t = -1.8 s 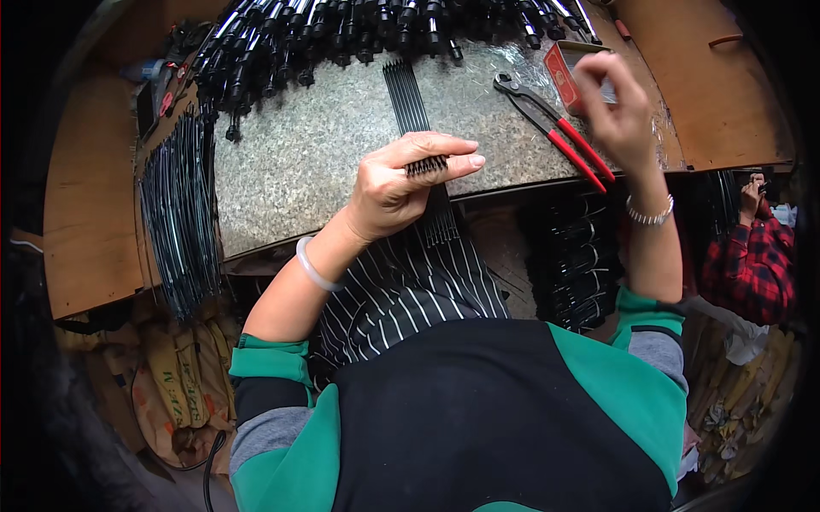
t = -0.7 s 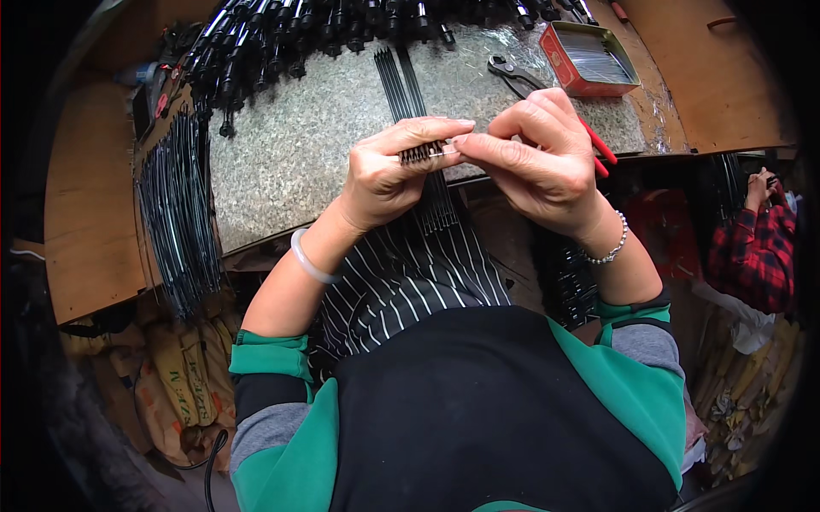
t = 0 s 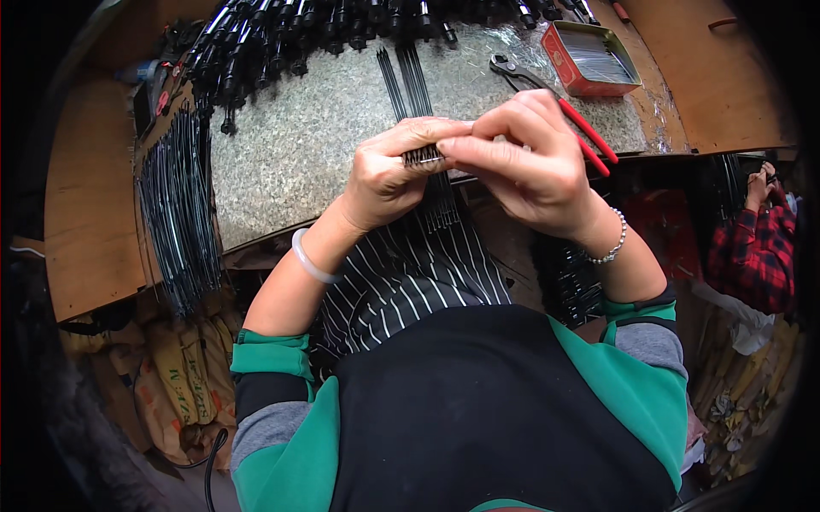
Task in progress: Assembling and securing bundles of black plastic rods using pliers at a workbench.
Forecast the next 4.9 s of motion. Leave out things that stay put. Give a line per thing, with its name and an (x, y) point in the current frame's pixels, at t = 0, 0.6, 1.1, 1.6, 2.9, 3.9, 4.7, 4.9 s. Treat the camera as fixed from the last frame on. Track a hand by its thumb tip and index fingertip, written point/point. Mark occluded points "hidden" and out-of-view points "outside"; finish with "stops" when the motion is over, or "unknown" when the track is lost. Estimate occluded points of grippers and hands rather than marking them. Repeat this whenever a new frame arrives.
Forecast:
bundle of black umbrella ribs: (420, 146) (420, 146) (425, 157) (426, 171) (370, 264) stops
thin silver tie wire: (433, 159) (425, 161) (427, 216) (489, 246) (316, 377) (295, 377) stops
thin silver tie wire: hidden hidden hidden hidden hidden (449, 166) (437, 169) (432, 166)
left hand: (440, 162)/(471, 154) (446, 167)/(460, 154) (449, 187)/(452, 140) (423, 223)/(463, 171) (380, 331)/(399, 281) (376, 327)/(384, 283) (371, 321)/(388, 290) (366, 317)/(386, 290)
right hand: (475, 160)/(452, 144) (464, 175)/(436, 141) (456, 203)/(457, 186) (585, 56)/(588, 53) (596, 71)/(600, 67) (472, 187)/(460, 169) (470, 187)/(451, 170) (468, 190)/(447, 172)

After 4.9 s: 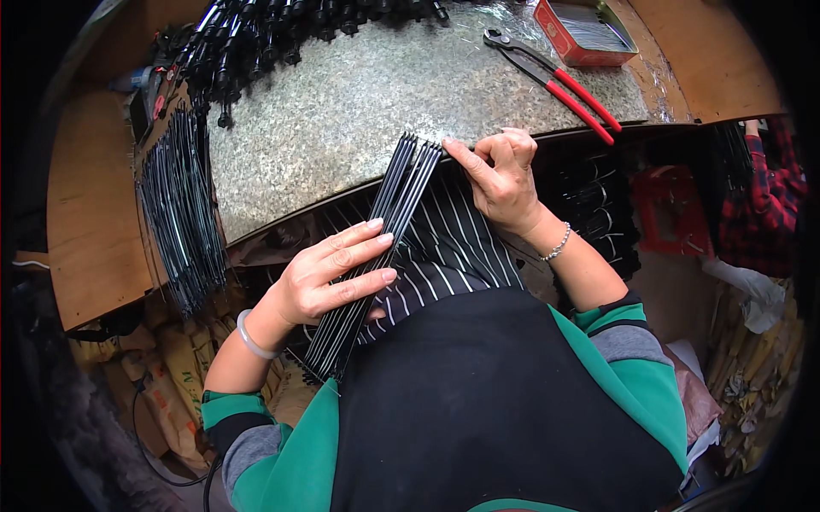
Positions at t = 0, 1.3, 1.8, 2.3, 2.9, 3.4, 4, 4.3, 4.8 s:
bundle of black umbrella ribs: (377, 247) (362, 261) (476, 94) (472, 124) (485, 175) (419, 182) (364, 158) (356, 145) (360, 156)
metal umbrella shaft with black fittings: hidden hidden (203, 4) hidden (174, 220) (277, 245) (277, 218) (278, 213) (297, 205)
thin silver tie wire: (305, 366) (289, 381) hidden hidden hidden hidden hidden hidden hidden
thin silver tie wire: (433, 143) (435, 159) (483, 14) (483, 52) (480, 69) (408, 97) (320, 81) (313, 80) (315, 91)
left hand: (373, 300)/(392, 270) (375, 345)/(383, 276) outside unknown
right hand: (471, 166)/(449, 148) (476, 189)/(458, 136) (434, 142)/(408, 139) (430, 153)/(414, 141) (447, 205)/(420, 189) (379, 218)/(366, 212) (335, 211)/(335, 199) (331, 200)/(329, 192) (335, 183)/(327, 156)

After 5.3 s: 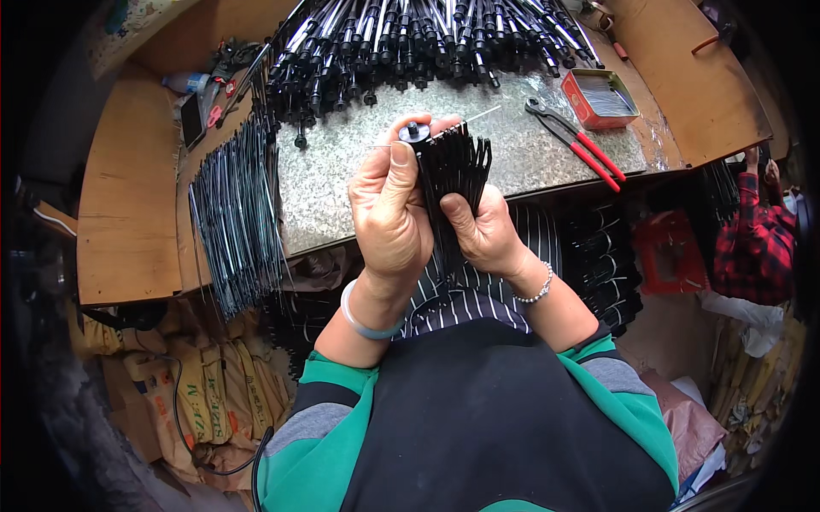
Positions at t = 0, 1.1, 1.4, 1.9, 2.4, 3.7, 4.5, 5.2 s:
bundle of black umbrella ribs: (454, 186) (445, 187) (446, 190) (454, 186) (452, 189) (450, 193) (454, 194) (454, 205)
metal umbrella shaft with black fittings: (430, 209) (434, 202) (437, 205) (441, 203) (444, 202) (444, 209) (444, 202) (449, 212)
thin silver tie wire: (438, 133) (435, 139) (438, 143) (451, 135) (452, 143) (448, 147) (446, 152) (443, 159)
left hand: (391, 143)/(420, 114) (385, 148)/(429, 122) (389, 144)/(435, 124) (419, 144)/(412, 110) (414, 150)/(416, 117) (416, 161)/(417, 127) (442, 158)/(439, 120) (438, 164)/(429, 129)
right hand: (441, 200)/(427, 194) (438, 209)/(426, 185) (444, 205)/(426, 181) (441, 198)/(447, 182) (454, 194)/(444, 181) (452, 195)/(439, 178) (450, 203)/(473, 171) (463, 197)/(466, 177)

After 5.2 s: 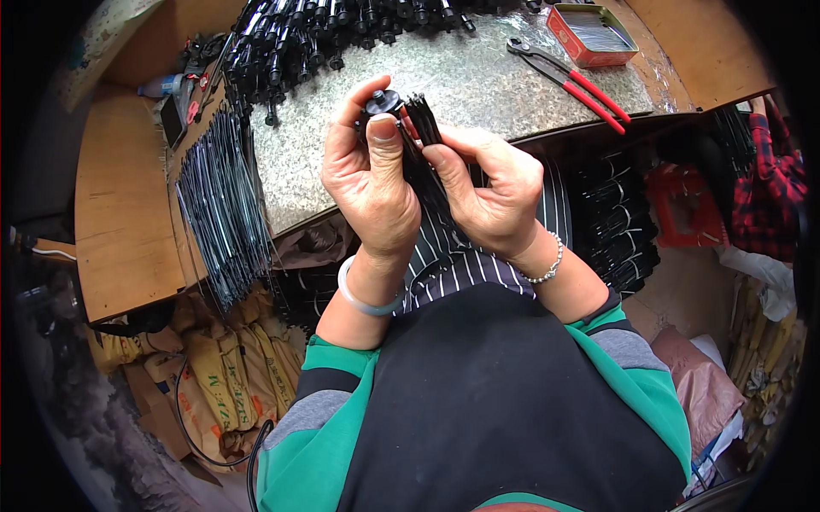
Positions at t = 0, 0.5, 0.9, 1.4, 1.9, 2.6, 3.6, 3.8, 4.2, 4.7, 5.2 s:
bundle of black umbrella ribs: (420, 160) (418, 165) (420, 167) (423, 169) (407, 165) (411, 191) (358, 162) (359, 173) (355, 183) (354, 179) (361, 182)
metal umbrella shaft with black fittings: (415, 169) (417, 168) (420, 171) (424, 173) (412, 169) (412, 183) (358, 157) (359, 168) (356, 178) (354, 177) (363, 178)
red-handled pliers: (566, 78) (566, 78) (566, 78) (566, 78) (566, 78) (566, 78) (487, 159) (479, 192) (477, 195) (471, 207) (465, 191)
thin silver tie wire: (400, 110) hidden hidden hidden (403, 114) (438, 181) (379, 143) (382, 159) (378, 169) stops
left hand: (388, 116)/(378, 80) (370, 123)/(372, 79) (369, 130)/(391, 83) (350, 136)/(395, 92) (299, 119)/(400, 45) (451, 155)/(431, 95) (390, 130)/(391, 103) (404, 146)/(404, 113) (406, 153)/(411, 124) (406, 160)/(402, 120) (413, 151)/(410, 121)
right hand: (433, 150)/(433, 127) (433, 152)/(430, 137) (434, 144)/(436, 130) (433, 148)/(434, 145) (423, 187)/(423, 178) (451, 188)/(449, 175) (525, 209)/(531, 182) (536, 254)/(535, 224) (522, 255)/(508, 202) (520, 283)/(497, 227) (512, 229)/(479, 158)

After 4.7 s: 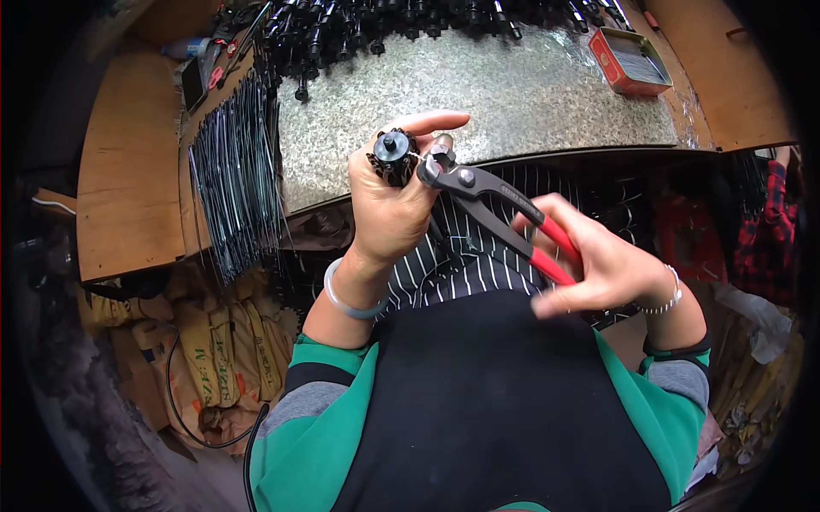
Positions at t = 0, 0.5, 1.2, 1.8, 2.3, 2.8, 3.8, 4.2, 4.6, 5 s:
bundle of black umbrella ribs: (396, 166) (400, 171) (384, 177) (553, 57) (432, 41) (456, 34) (447, 50) (453, 58) (455, 67) (457, 67)
metal umbrella shaft with black fittings: (397, 164) (403, 167) (395, 186) (603, 31) outside outside outside outside stops
red-handled pliers: (502, 212) (500, 196) (529, 118) (590, 99) stops
thin silver tie wire: hidden hidden hidden hidden outside outside outside outside (489, 21) (492, 23)
left hand: (457, 155)/(451, 115) (461, 147)/(457, 117) (374, 101)/(395, 56) (510, 166)/(517, 180) (448, 1)/outside outside (458, 12)/outside (437, 5)/outside (440, 14)/outside (447, 17)/outside
right hand: (542, 293)/(526, 235) (540, 239)/(521, 166) (562, 152)/(565, 134) (511, 27)/(482, 13) (431, 87)/outside (485, 16)/outside (464, 53)/(480, 25) (477, 67)/(485, 51) (473, 85)/(477, 48) (471, 87)/(473, 30)

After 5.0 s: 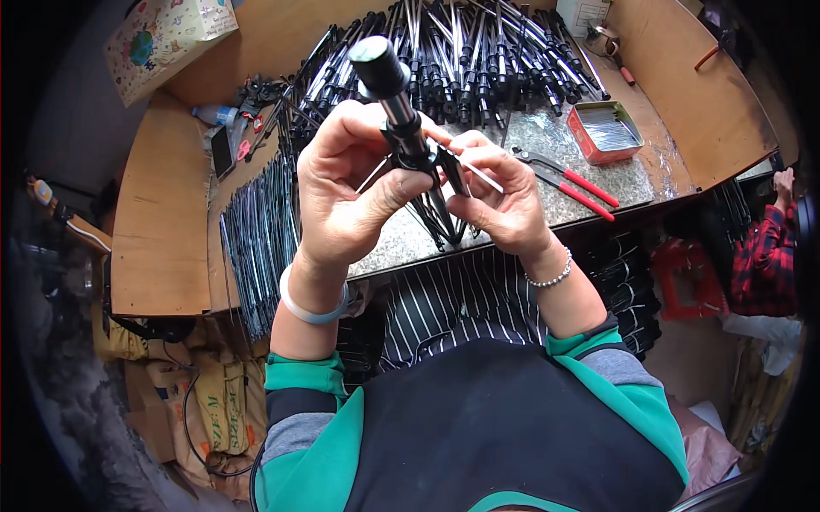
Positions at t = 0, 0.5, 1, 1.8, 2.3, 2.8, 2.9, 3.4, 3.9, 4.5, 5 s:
bundle of black umbrella ribs: (436, 198) (436, 193) (431, 198) (436, 168) (446, 192) (445, 191) (446, 191) (449, 193) (446, 191) (446, 185) (443, 184)
metal umbrella shaft with black fittings: (410, 141) (407, 130) (401, 130) (433, 112) (437, 117) (431, 112) stops
thin silver tie wire: (459, 161) (450, 135) (436, 153) (429, 114) (463, 128) (464, 108) (465, 107) (474, 106) (466, 108) (469, 102) (471, 121)
left hand: (424, 175)/(401, 135) (428, 167)/(393, 129) (433, 158)/(384, 118) (454, 136)/(407, 71) (434, 153)/(373, 52) (452, 166)/(441, 88) (455, 164)/(444, 88) (462, 149)/(450, 92) (456, 149)/(447, 99) (467, 146)/(452, 86) (443, 138)/(431, 63)
right hand: (450, 204)/(450, 160) (452, 179)/(452, 155) (444, 189)/(447, 160) (447, 163)/(455, 116) (453, 174)/(429, 139) (458, 195)/(449, 169) (456, 190)/(447, 167) (452, 190)/(454, 170) (446, 193)/(450, 175) stops

